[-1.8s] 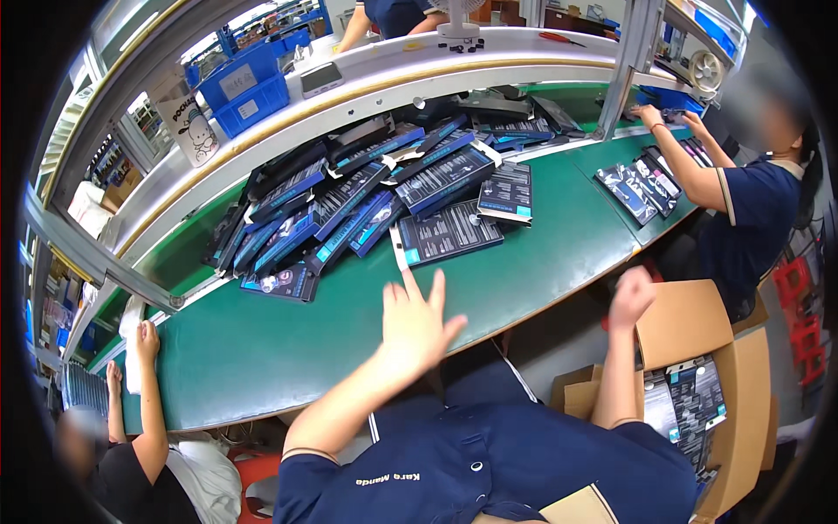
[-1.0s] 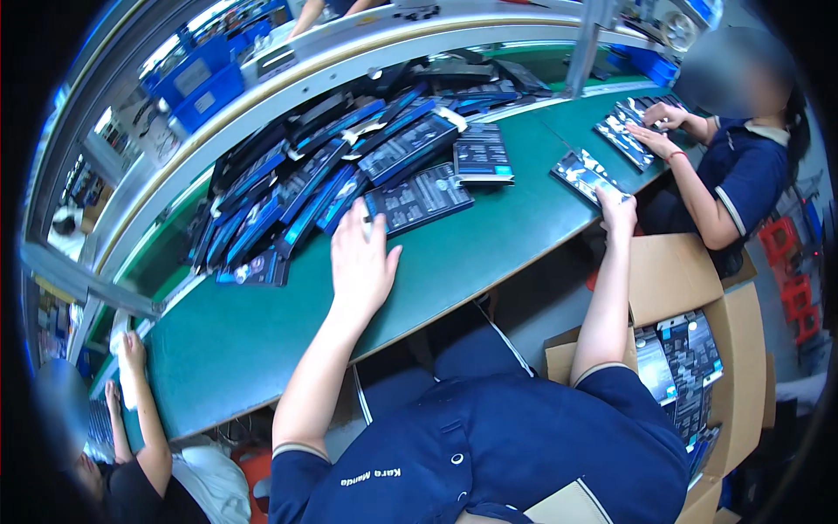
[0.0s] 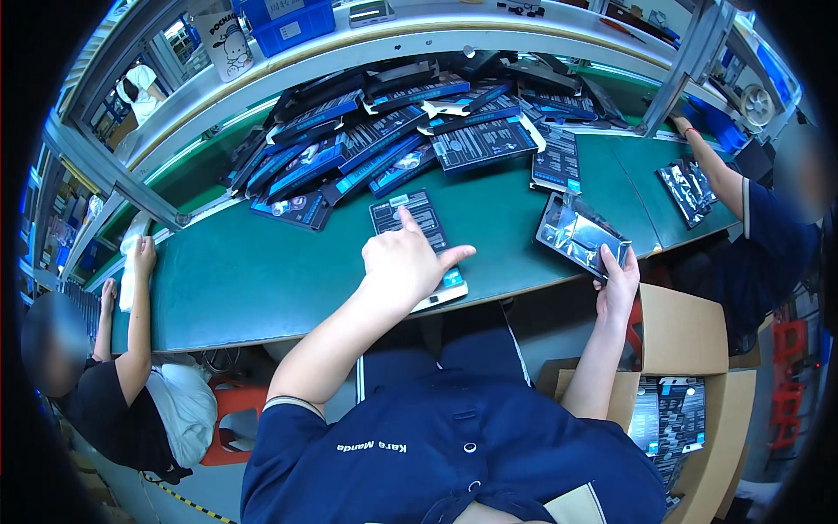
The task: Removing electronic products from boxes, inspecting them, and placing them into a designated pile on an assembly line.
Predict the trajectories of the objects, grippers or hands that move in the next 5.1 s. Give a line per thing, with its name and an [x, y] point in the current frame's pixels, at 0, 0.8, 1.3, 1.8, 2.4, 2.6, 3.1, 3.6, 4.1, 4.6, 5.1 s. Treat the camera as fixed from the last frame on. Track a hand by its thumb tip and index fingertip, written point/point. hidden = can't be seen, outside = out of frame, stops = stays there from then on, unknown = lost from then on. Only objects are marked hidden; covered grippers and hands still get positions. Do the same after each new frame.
black and blue product box: [418, 249] [412, 284] [398, 266] [371, 292] [338, 279] [333, 285] [369, 219] [379, 223] [385, 250] [253, 295] [253, 295]
black tray with foil-bagged product: [581, 237] [522, 246] [496, 233] [489, 239] [487, 186] [485, 227] hidden hidden hidden hidden hidden
black and blue product box: [487, 141] [487, 141] [487, 141] [487, 141] [487, 141] [487, 141] [487, 141] [487, 141] [487, 141] [423, 224] [415, 276]
black tray with foil-bagged product: hidden hidden hidden hidden hidden hidden hidden [613, 201] [613, 201] [613, 201] [606, 235]
left hand: [466, 258]/[409, 212] [441, 323]/[441, 243] [436, 332]/[370, 189] [434, 337]/[396, 219] [431, 324]/[337, 177] [422, 319]/[360, 178] [459, 249]/[349, 197] [387, 205]/[360, 194] [426, 311]/[395, 220] [360, 280]/[316, 229] [458, 304]/[444, 246]
right hand: [605, 244]/[613, 236] [558, 236]/[564, 220] [532, 226]/[529, 205] [527, 209]/[520, 181] [561, 196]/[584, 151] [555, 198]/[573, 127] [443, 242]/[437, 223] [428, 213]/[437, 198] [410, 210]/[410, 176] [460, 232]/[452, 211] [623, 246]/[644, 249]

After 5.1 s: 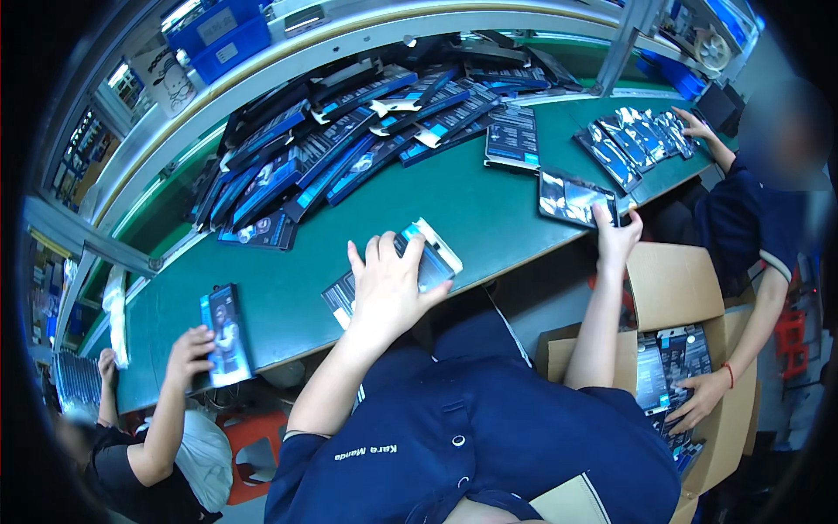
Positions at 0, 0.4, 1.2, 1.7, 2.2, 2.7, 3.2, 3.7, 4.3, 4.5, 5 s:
black and blue product box: [393, 275] [412, 251] [391, 231] [395, 239] [393, 277] [234, 330] stops
black tray with foil-bagged product: [577, 200] [498, 211] hidden hidden hidden hidden hidden hidden hidden hidden hidden
black and blue product box: [512, 138] [512, 138] [512, 138] [512, 138] [512, 138] [499, 212] [520, 202] [454, 241] [367, 274] [351, 281] [351, 241]
black tray with foil-bagged product: [606, 157] [606, 157] [606, 157] [606, 157] [606, 157] [606, 157] [593, 167] [570, 207] [444, 188] [432, 209] hidden
left hand: [440, 295]/[416, 239] [452, 295]/[395, 202] [456, 267]/[322, 190] [369, 215]/[342, 208] [424, 344]/[383, 248] [365, 312]/[346, 256] [542, 255]/[556, 210] [497, 264]/[490, 199] [432, 298]/[373, 198] [426, 303]/[343, 183] [452, 264]/[330, 213]
right hand: [597, 209]/[619, 208] [533, 200]/[538, 171] [422, 251]/[412, 208] [416, 208]/[426, 194] [383, 227]/[382, 190] [513, 263]/[506, 258] [603, 179]/[612, 185] [599, 193]/[616, 173] [510, 166]/[527, 129] [508, 168]/[529, 114] [409, 250]/[408, 229]

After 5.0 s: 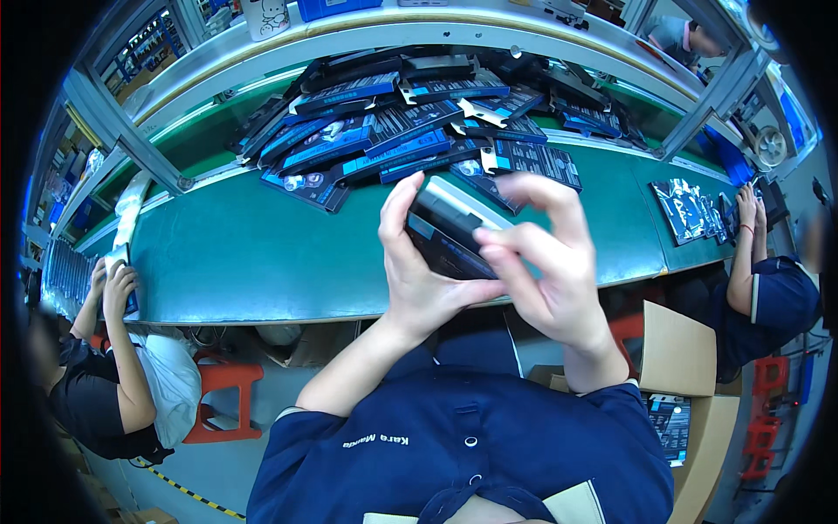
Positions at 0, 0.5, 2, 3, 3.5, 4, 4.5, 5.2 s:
black and blue product box: [454, 229] [424, 252] [234, 274] stops
black and blue product box: [487, 183] [487, 183] [522, 272] [424, 287] [465, 275] [401, 284] [449, 234] [440, 242]
black tray with foil-bagged product: [676, 212] [676, 212] [676, 212] [541, 245] [510, 252] [534, 256] hidden hidden
left hand: [507, 278]/[409, 191] [415, 237]/[374, 209] [516, 316]/[537, 265] [477, 307]/[475, 253] [489, 311]/[473, 188] [469, 312]/[460, 184] [484, 260]/[409, 220] [412, 222]/[384, 219]
right hand: [481, 253]/[487, 233] [452, 245]/[469, 227] [638, 215]/[647, 204] [571, 242]/[595, 201] [538, 254]/[544, 220] [567, 253]/[598, 163] [474, 236]/[466, 216] [429, 256]/[478, 233]

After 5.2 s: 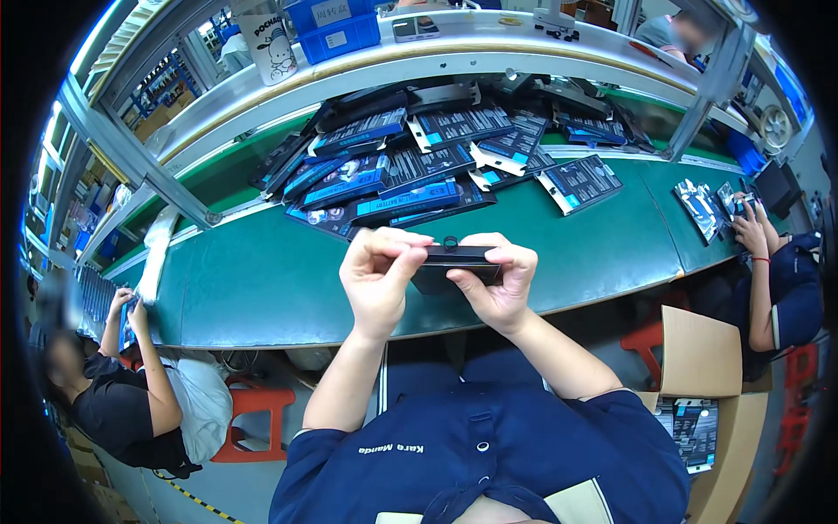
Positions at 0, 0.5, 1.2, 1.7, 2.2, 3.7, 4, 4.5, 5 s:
black and blue product box: [452, 266] [432, 302] [293, 295] stops
black and blue product box: [580, 183] [580, 183] [546, 250] [481, 293] [483, 310] [464, 297] [473, 258] [475, 262] [405, 303]
black tray with foil-bagged product: [697, 211] [697, 211] [697, 211] [697, 207] [671, 236] [552, 262] hidden hidden hidden
left hand: [424, 250]/[398, 249] [447, 361]/[416, 260] [492, 326]/[510, 266] [469, 362]/[505, 299] [509, 352]/[519, 276] [508, 327]/[509, 224] [526, 297]/[429, 227] [458, 242]/[429, 226] [441, 356]/[380, 273]
right hand: [443, 280]/[485, 255] [431, 232]/[442, 209] [551, 303]/[551, 301] [688, 217]/[701, 216] [671, 246]/[697, 259] [561, 271]/[574, 194] [504, 280]/[497, 263] [498, 240]/[514, 223] [401, 263]/[397, 226]

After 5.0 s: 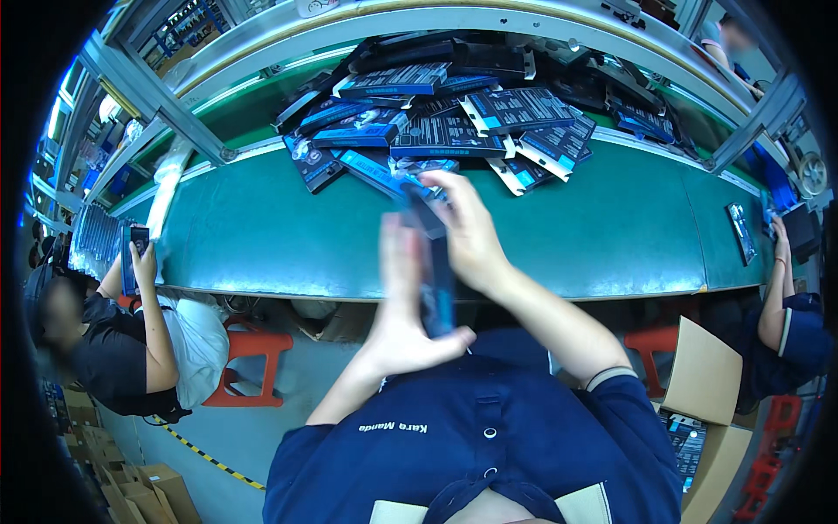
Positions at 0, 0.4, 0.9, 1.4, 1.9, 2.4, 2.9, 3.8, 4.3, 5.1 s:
black and blue product box: [429, 262] [291, 244] stops
black and blue product box: [389, 174] [417, 181] [487, 258] [472, 259] [484, 260] [514, 272] [473, 242] [531, 210] [514, 225] [402, 226]
black tray with foil-bagged product: [740, 233] [740, 233] [740, 233] [687, 237] [646, 266] [636, 224] [643, 222] hidden hidden hidden
left hand: [457, 325]/[408, 226] [356, 224]/[325, 197] [486, 297]/[522, 263] [498, 308]/[493, 256] [512, 306]/[542, 250] [524, 323]/[539, 199] [515, 281]/[518, 162] [566, 272]/[492, 167] [494, 199]/[467, 173] [425, 278]/[391, 192]
right hand: [431, 218]/[431, 177] [479, 208]/[464, 180] [642, 200]/[652, 189] [673, 244]/[677, 254] [666, 271]/[678, 261] [647, 241]/[657, 228] [625, 221]/[655, 185] [567, 244]/[579, 225] [534, 212]/[552, 204] [709, 205]/[729, 203]

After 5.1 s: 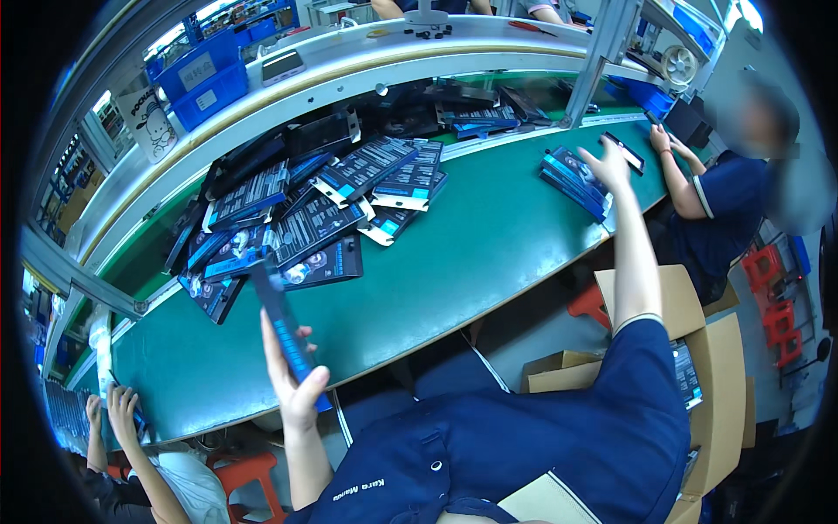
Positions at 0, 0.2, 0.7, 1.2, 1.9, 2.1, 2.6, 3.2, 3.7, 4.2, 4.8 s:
black and blue product box: [288, 334] [281, 332] [381, 308] [369, 331] [164, 396] [152, 381] [149, 376] [149, 376] [149, 376] hidden hidden
stack of black and blue product boxes: [576, 182] [546, 197] [347, 312] [322, 339] [179, 404] [162, 387] [154, 380] stops
left hand: [324, 370]/[269, 307] [316, 352]/[261, 308] [413, 348]/[351, 291] [402, 372]/[355, 297] [197, 418]/[144, 384] [173, 402]/[134, 360] [235, 254]/[206, 235] [317, 261]/[309, 238] [489, 307]/[489, 281] [484, 316]/[497, 291] [484, 317]/[496, 299]
right hand: [569, 158]/[590, 144] [562, 198]/[575, 177] [422, 322]/[415, 299] [386, 267]/[387, 270] [390, 284]/[381, 288] [391, 282]/[382, 282] [418, 278]/[406, 284] [476, 325]/[463, 313] [473, 281]/[472, 315] [481, 292]/[476, 334] [479, 301]/[477, 335]

